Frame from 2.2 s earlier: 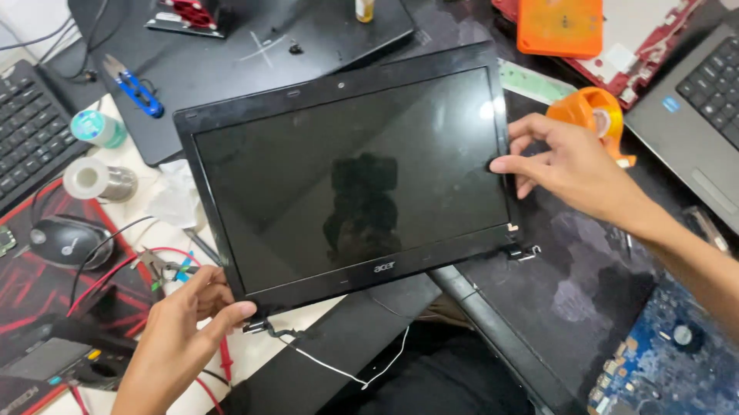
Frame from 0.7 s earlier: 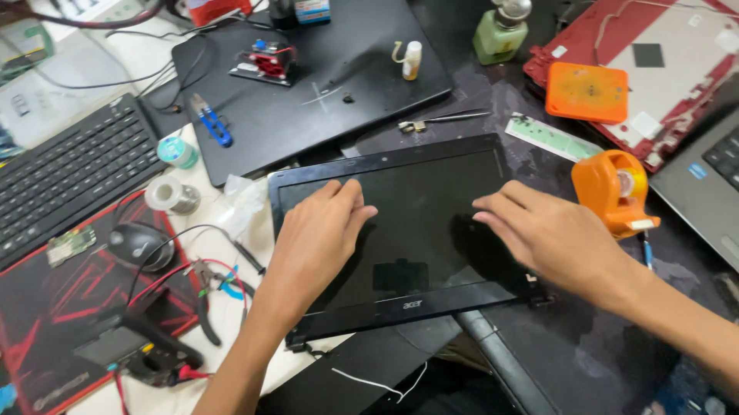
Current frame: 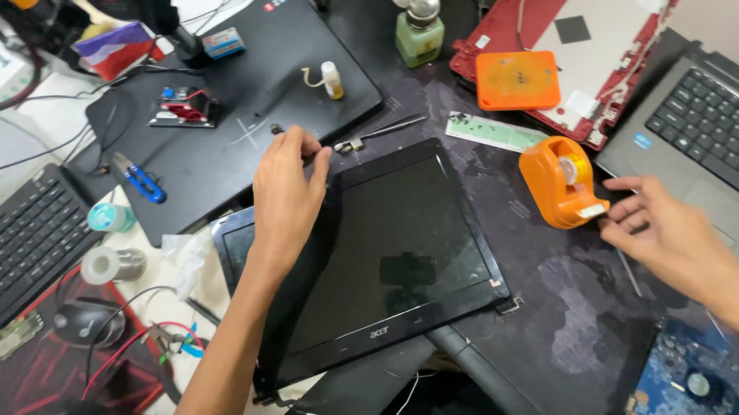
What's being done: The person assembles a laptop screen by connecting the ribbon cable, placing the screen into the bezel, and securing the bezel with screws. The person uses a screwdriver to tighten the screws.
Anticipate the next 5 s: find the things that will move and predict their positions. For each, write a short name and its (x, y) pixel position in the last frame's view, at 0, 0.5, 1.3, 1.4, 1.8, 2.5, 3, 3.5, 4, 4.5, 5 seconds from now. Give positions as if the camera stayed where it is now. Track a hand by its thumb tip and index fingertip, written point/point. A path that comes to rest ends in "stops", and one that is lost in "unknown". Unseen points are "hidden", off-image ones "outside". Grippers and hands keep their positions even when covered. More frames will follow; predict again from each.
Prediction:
black and blue screwdriver: (612, 236) (512, 150) (326, 195) (326, 194) (364, 212) (353, 244) (343, 250) (361, 209) (351, 222) (348, 221) (355, 214)
small magnet with screws: (276, 129) (270, 160) (257, 230) (259, 232) (271, 243) (288, 256) (281, 249) (295, 249) (288, 246) (292, 246) (284, 246)
left hand: (328, 153)/(313, 153) (263, 134)/(257, 133) (254, 246)/(244, 220) (254, 249)/(250, 223) (254, 254)/(265, 226) (266, 265)/(265, 252) (268, 257)/(245, 246) (270, 264)/(252, 237) (267, 260)/(254, 236) (272, 260)/(261, 234) (265, 261)/(241, 228)
right hand: (604, 228)/(617, 193) (527, 175)/(514, 172) (294, 222)/(287, 217) (292, 230)/(285, 226) (322, 241)/(313, 230) (304, 256)/(291, 229) (307, 256)/(287, 232) (319, 247)/(311, 235) (304, 247)/(296, 221) (305, 246)/(304, 227) (308, 243)/(302, 225)

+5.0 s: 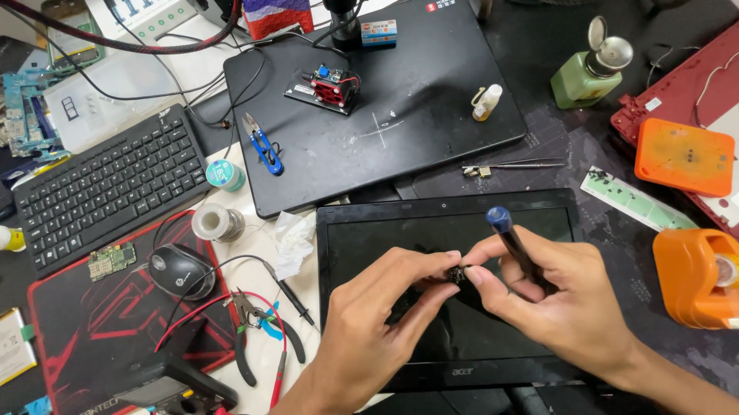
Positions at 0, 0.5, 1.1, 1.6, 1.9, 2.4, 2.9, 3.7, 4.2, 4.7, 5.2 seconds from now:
black and blue screwdriver: (523, 259) (519, 262) (458, 234) (466, 228) (467, 222) (495, 197) (558, 181) (546, 165) (492, 214) (352, 378) (317, 392)
small magnet with screws: (456, 274) (456, 286) (408, 263) (425, 247) hidden hidden hidden hidden (396, 246) stops
tiny screw: hidden hidden hidden hidden hidden (423, 232) (413, 217) (415, 218) (379, 273) hidden hidden
left hand: (452, 291)/(450, 255) (465, 304)/(448, 270) (413, 270)/(405, 258) (425, 262)/(416, 241) (426, 252)/(414, 249) (415, 234)/(410, 228) (404, 217)/(407, 217) (408, 224)/(405, 224) (371, 235)/(352, 197) (302, 371)/(318, 342) (299, 380)/(320, 342)
right hand: (475, 277)/(474, 257) (476, 290)/(472, 270) (448, 247)/(454, 233) (440, 247)/(441, 243) (442, 242)/(432, 244) (495, 211)/(493, 188) (571, 184)/(595, 153) (569, 161)/(584, 146) (501, 218)/(539, 156) (370, 371)/(379, 371) (333, 394)/(315, 399)

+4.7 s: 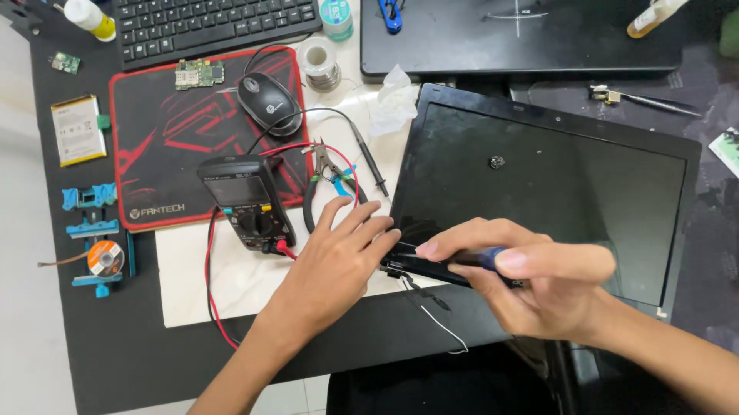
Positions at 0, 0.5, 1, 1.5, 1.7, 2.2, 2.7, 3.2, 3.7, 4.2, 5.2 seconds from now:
black and blue screwdriver: (462, 257) (422, 260) (409, 262) (403, 262) (398, 270) (664, 165) (707, 160) outside outside outside outside
tiny screw: hidden hidden hidden hidden hidden hidden (577, 145) (582, 146) (572, 154) (577, 162) (670, 205)
left hand: (367, 253)/(391, 231) (357, 263)/(390, 233) (349, 270)/(390, 233) (348, 270)/(388, 233) (353, 266)/(387, 236) (387, 243)/(404, 231) (532, 186)/(533, 173) (566, 152)/(559, 144) (555, 161)/(551, 152) (559, 156)/(561, 167) (639, 227)/(634, 197)
right hand: (467, 261)/(520, 248) (423, 273)/(441, 257) (416, 288)/(424, 272) (412, 286)/(408, 275) (391, 286)/(398, 277) (649, 179)/(706, 151) (717, 168)/outside outside outside outside outside

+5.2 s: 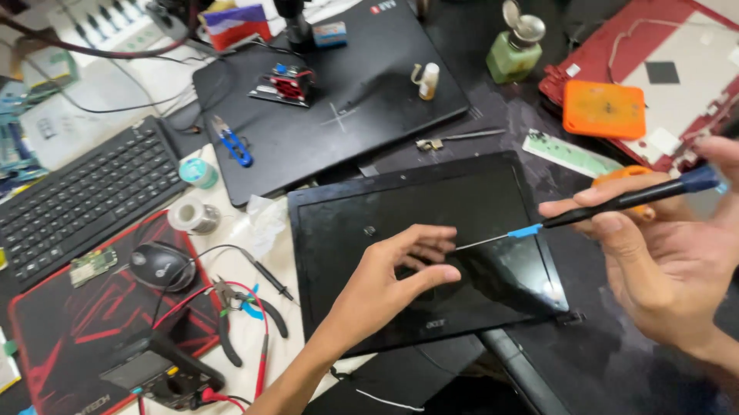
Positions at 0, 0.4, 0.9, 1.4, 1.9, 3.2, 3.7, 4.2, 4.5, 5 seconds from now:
black and blue screwdriver: (589, 213) (687, 309) (679, 310) (677, 309) (680, 324) (651, 239) (550, 220) (413, 229) (356, 207) (332, 125)
tiny screw: (450, 251) (579, 298) hidden hidden hidden hidden hidden hidden hidden hidden
left hand: (453, 269)/(451, 243) (532, 361)/(532, 293) (547, 364)/(552, 302) (546, 363)/(555, 307) (545, 359)/(552, 315) (490, 314)/(500, 262) (367, 255)/(383, 222) (385, 234)/(387, 206) (339, 223)/(329, 194) (329, 217)/(324, 205)
right hand: (614, 213)/(653, 155) (696, 317)/(683, 297) (656, 313)/(737, 312) (679, 316)/(705, 287) (683, 332)/(730, 319) (653, 219)/(707, 185) (534, 219)/(538, 189) (400, 247)/(387, 217) (354, 227)/(339, 201) (314, 155)/(328, 134)

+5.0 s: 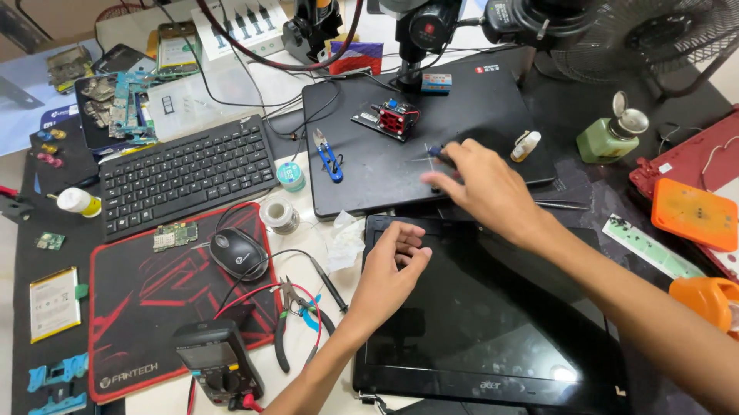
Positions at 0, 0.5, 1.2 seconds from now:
black and blue screwdriver: (456, 164) (400, 158) (418, 158)
left hand: (428, 250)/(421, 236) (428, 249)/(424, 238) (442, 260)/(438, 248)
right hand: (430, 188)/(447, 170) (402, 178)/(354, 164) (480, 212)/(446, 190)

